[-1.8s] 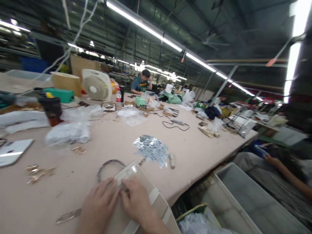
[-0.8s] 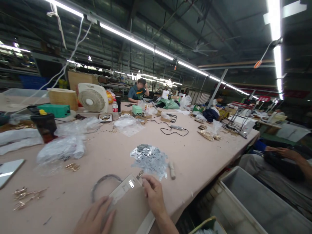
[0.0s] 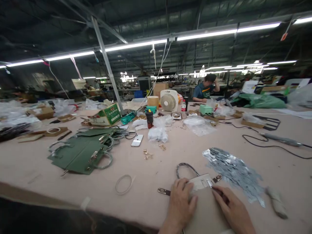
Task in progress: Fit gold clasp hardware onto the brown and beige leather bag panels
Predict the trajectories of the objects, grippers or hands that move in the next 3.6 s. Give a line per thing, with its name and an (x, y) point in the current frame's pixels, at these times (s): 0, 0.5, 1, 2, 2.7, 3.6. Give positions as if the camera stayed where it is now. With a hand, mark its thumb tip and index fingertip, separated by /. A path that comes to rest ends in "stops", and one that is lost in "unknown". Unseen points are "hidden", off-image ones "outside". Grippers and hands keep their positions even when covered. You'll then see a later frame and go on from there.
beige leather bag panel with handle: (207, 211) (210, 219) (212, 229) (209, 221) (209, 211) (201, 214)
left hand: (195, 198)/(195, 185) (197, 202)/(191, 184) (198, 201)/(193, 182) (201, 198)/(195, 180) (198, 193)/(195, 180) (167, 171)/(163, 161)
right hand: (214, 192)/(213, 187) (215, 195)/(214, 187) (219, 191)/(215, 188) (224, 192)/(219, 187) (244, 187)/(235, 184) (208, 196)/(211, 178)

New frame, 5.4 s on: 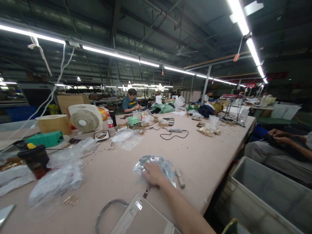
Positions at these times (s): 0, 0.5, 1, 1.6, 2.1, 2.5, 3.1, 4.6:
beige leather bag panel with handle: (144, 226) (144, 226) (144, 226) (144, 226) outside outside outside outside
small silver backing plate: hidden hidden (162, 159) outside outside outside outside hidden
right hand: (142, 173)/(142, 166) (163, 156)/(161, 152) (160, 157)/(161, 158) (116, 233)/(119, 230) outside outside outside unknown

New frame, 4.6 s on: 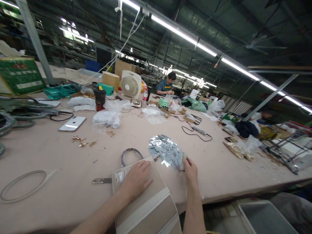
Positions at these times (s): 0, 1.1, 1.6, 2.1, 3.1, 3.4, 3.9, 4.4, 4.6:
tape-wrapped hand tool: hidden (158, 159) (154, 158) (155, 154) (152, 153) (150, 152) (152, 155) (159, 157) (158, 157)
left hand: (151, 179)/(154, 165) (151, 173)/(151, 162) (149, 173)/(151, 163) (151, 169)/(148, 157) (148, 169)/(146, 158) (150, 169)/(147, 159) (150, 169)/(147, 158) (136, 171)/(138, 165) (135, 169)/(138, 167)

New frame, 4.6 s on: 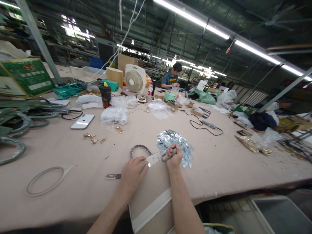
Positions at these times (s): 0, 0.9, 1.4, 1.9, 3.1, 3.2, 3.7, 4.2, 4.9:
beige leather bag panel with handle: (155, 197) (150, 193) (147, 194) (146, 192) (149, 199) (149, 201) (150, 197) stops
tape-wrapped hand tool: (169, 155) (150, 158) (145, 158) (143, 155) (145, 158) (145, 159) (149, 158) stops
left hand: (146, 166)/(149, 164) (141, 165)/(144, 162) (141, 165)/(143, 163) (140, 166)/(142, 159) (143, 169)/(145, 166) (142, 170)/(146, 166) (145, 170)/(146, 163) stops
right hand: (177, 145)/(174, 149) (156, 148)/(152, 154) (149, 150)/(145, 157) (147, 144)/(144, 151) (147, 147)/(144, 156) (147, 150)/(145, 159) (155, 148)/(151, 155) stops

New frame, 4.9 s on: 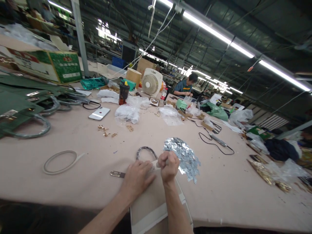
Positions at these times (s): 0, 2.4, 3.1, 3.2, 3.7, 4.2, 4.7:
tape-wrapped hand tool: (162, 164) (159, 161) (149, 161) (149, 163) (150, 167) (164, 169) (140, 179)
left hand: (154, 174)/(154, 166) (158, 183)/(156, 169) (150, 176)/(151, 167) (150, 176)/(151, 168) (151, 176)/(151, 167) (142, 187)/(142, 164) (134, 187)/(136, 173)
right hand: (167, 153)/(162, 161) (167, 149)/(162, 159) (151, 153)/(148, 162) (153, 154)/(149, 164) (157, 159)/(152, 169) (175, 158)/(167, 163) (151, 167)/(143, 176)

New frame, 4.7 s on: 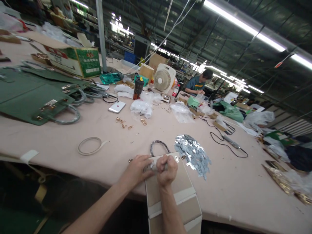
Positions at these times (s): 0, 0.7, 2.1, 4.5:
tape-wrapped hand tool: (161, 167) (158, 169) (153, 153) (216, 179)
left hand: (152, 174)/(154, 162) (147, 169)/(153, 162) (150, 175)/(152, 160) (7, 165)/(3, 172)
right hand: (171, 157)/(163, 165) (166, 160)/(159, 168) (153, 144)/(149, 153) (155, 206)/(148, 202)

